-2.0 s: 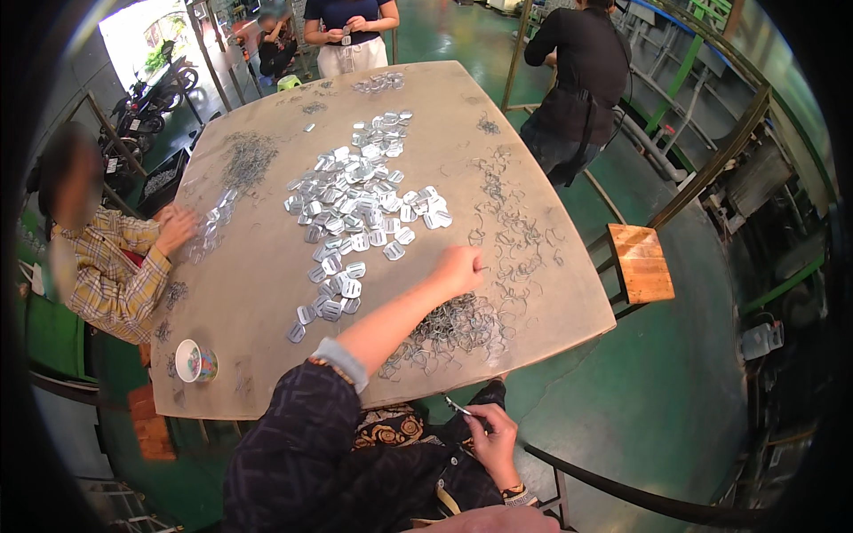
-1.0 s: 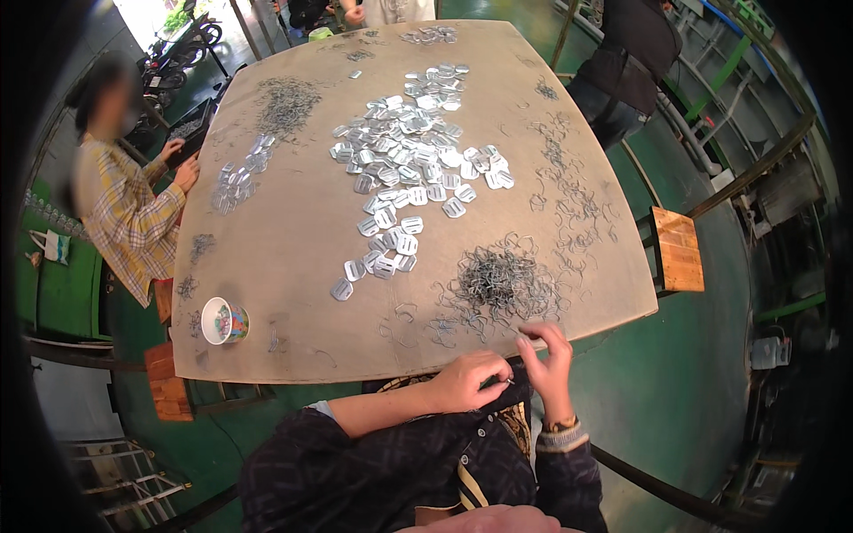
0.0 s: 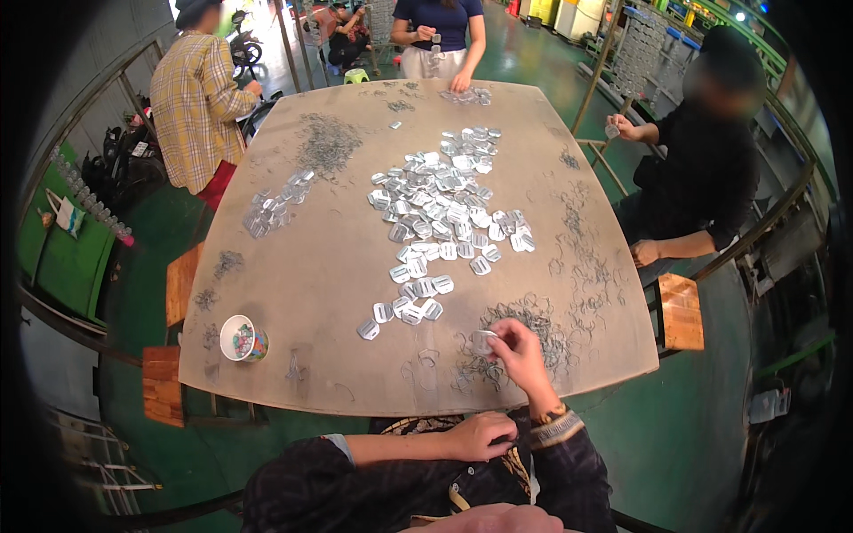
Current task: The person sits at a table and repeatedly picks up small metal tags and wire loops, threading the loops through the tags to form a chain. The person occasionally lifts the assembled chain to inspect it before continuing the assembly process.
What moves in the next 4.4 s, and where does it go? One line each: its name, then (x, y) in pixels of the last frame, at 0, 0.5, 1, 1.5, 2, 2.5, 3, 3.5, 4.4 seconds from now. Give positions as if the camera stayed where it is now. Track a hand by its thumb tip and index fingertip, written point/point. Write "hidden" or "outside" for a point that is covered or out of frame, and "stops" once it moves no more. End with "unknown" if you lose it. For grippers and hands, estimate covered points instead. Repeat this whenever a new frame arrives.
chain of metal tags and wire loops: (508, 438) (530, 431) (526, 423) (523, 423) (521, 423) (513, 428) (520, 424) (515, 425) (520, 420)
slotted silver metal tag: (484, 342) (536, 409) (533, 414) (534, 422) (525, 424) (517, 428) (521, 424) stops
left hand: (506, 446)/(506, 438) (523, 435)/(522, 428) (518, 433)/(519, 425) (504, 388)/(503, 385) (513, 341)/(525, 324) (529, 356)/(538, 353) (507, 353)/(508, 349) (521, 358)/(519, 354) (513, 422)/(512, 416)
right hand: (487, 339)/(491, 332) (543, 409)/(547, 403) (534, 420)/(540, 415) (535, 430)/(540, 425) (528, 431)/(532, 425) (518, 433)/(523, 427) (522, 431)/(527, 425) (521, 431)/(526, 425) (520, 425)/(532, 409)

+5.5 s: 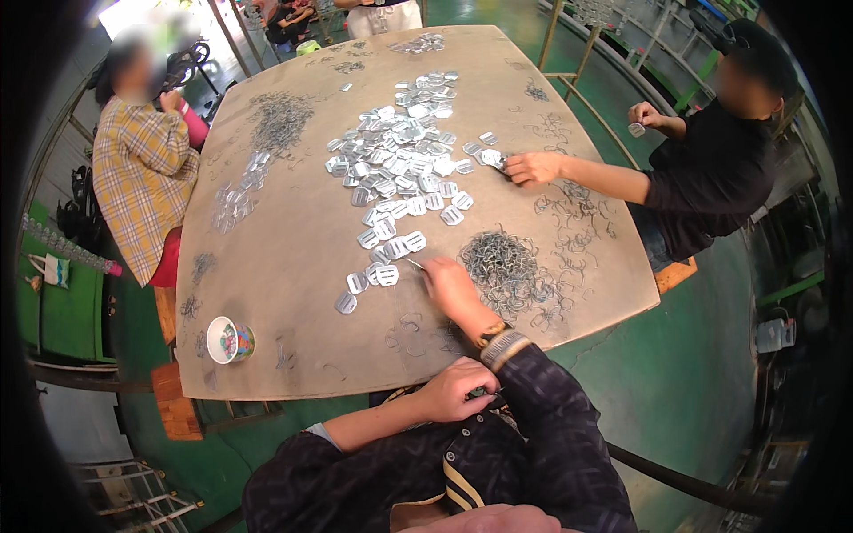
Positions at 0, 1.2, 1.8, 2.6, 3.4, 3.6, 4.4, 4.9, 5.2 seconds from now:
chain of metal tags and wire loops: (494, 394) (518, 372) (518, 372) (518, 374) (503, 395) (490, 398) (532, 387) (537, 387) (541, 383)
slotted silver metal tag: (414, 264) (532, 371) (520, 371) (520, 373) hidden hidden hidden hidden hidden
slotted silver metal tag: hidden hidden (389, 273) (389, 273) (389, 273) (388, 274) (550, 367) (551, 376) (557, 379)
left hand: (489, 398)/(488, 393) (487, 339)/(489, 336) (510, 299)/(506, 296) (508, 372)/(508, 366) (490, 403)/(492, 394) (481, 401)/(482, 392) (517, 393)/(521, 386) stops
right hand: (428, 277)/(426, 271) (535, 382)/(537, 375) (524, 384)/(527, 376) (518, 380)/(521, 374) (414, 292)/(413, 267) (394, 285)/(398, 266) (544, 379)/(546, 353) (545, 387)/(553, 363) (548, 387)/(561, 363)

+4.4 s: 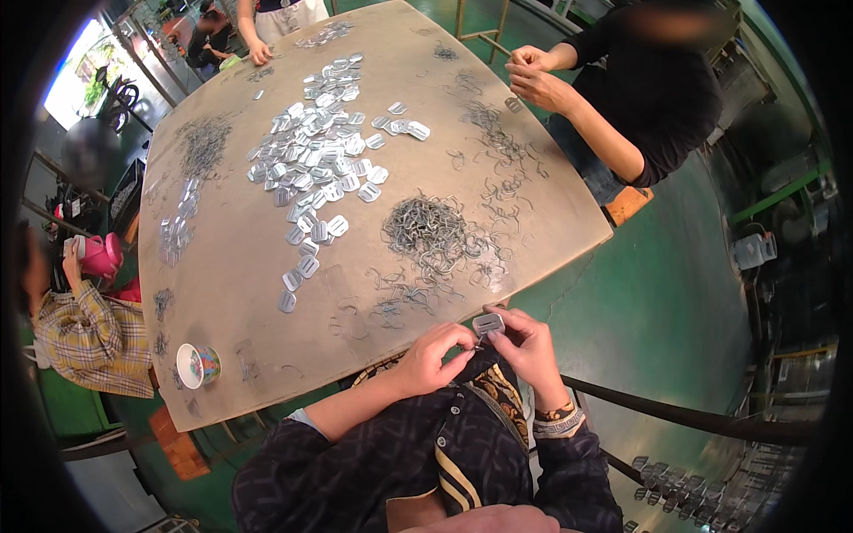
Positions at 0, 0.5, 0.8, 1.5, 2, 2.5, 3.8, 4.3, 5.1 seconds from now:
chain of metal tags and wire loops: (478, 346) (485, 345) (488, 340) (490, 337) (488, 331) (485, 325) (483, 325) (487, 325) (491, 321)
tangled pile of wire loops: (424, 227) (424, 227) (424, 227) (424, 227) (424, 227) (424, 227) (412, 244) (420, 246) (412, 252)
left hand: (465, 355)/(466, 348) (474, 357)/(475, 349) (474, 355)/(475, 347) (445, 275)/(448, 263) (454, 262)/(459, 255) (444, 264)/(445, 260) (403, 250)/(404, 226) (417, 246)/(417, 228) (453, 253)/(458, 247)
right hand: (491, 336)/(486, 309) (494, 344)/(495, 318) (496, 343)/(502, 317) (498, 342)/(503, 322) (496, 336)/(502, 317) (492, 332)/(497, 314) (489, 332)/(494, 314) (492, 333)/(497, 313) (498, 331)/(504, 311)

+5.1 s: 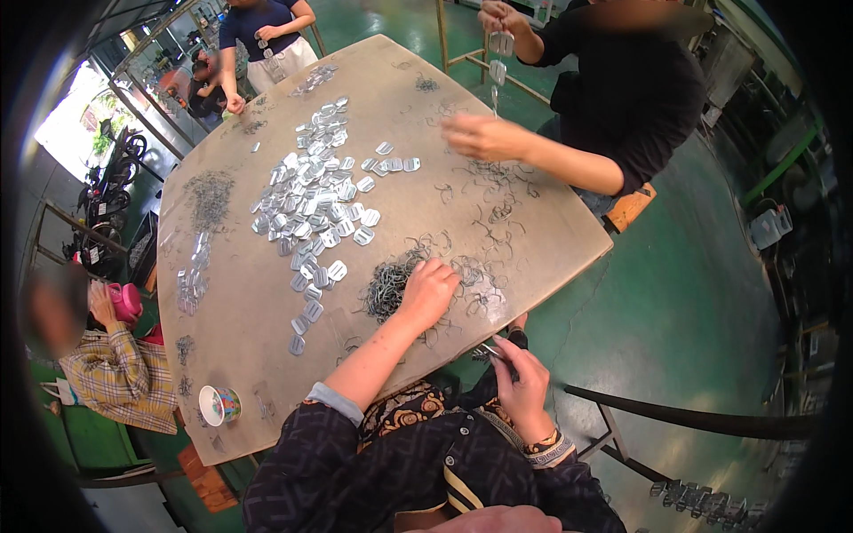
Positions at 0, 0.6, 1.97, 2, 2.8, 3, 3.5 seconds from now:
chain of metal tags and wire loops: (486, 350) (487, 346) (487, 347) (487, 347) (485, 364) (485, 369) (486, 374)
slotted silver metal tag: (492, 350) (492, 345) (491, 345) (491, 346) (487, 363) (486, 369) (487, 373)
left hand: (449, 285)/(454, 279) (444, 283)/(445, 277) (476, 360)/(471, 350) (477, 359)/(472, 350) (476, 371)/(473, 364) (477, 376)/(473, 369) (475, 382)/(472, 376)
right hand: (495, 359)/(498, 339) (494, 353)/(498, 332) (496, 356)/(501, 330) (496, 356)/(501, 330) (478, 373)/(488, 336) (480, 376)/(489, 340) (480, 383)/(486, 347)

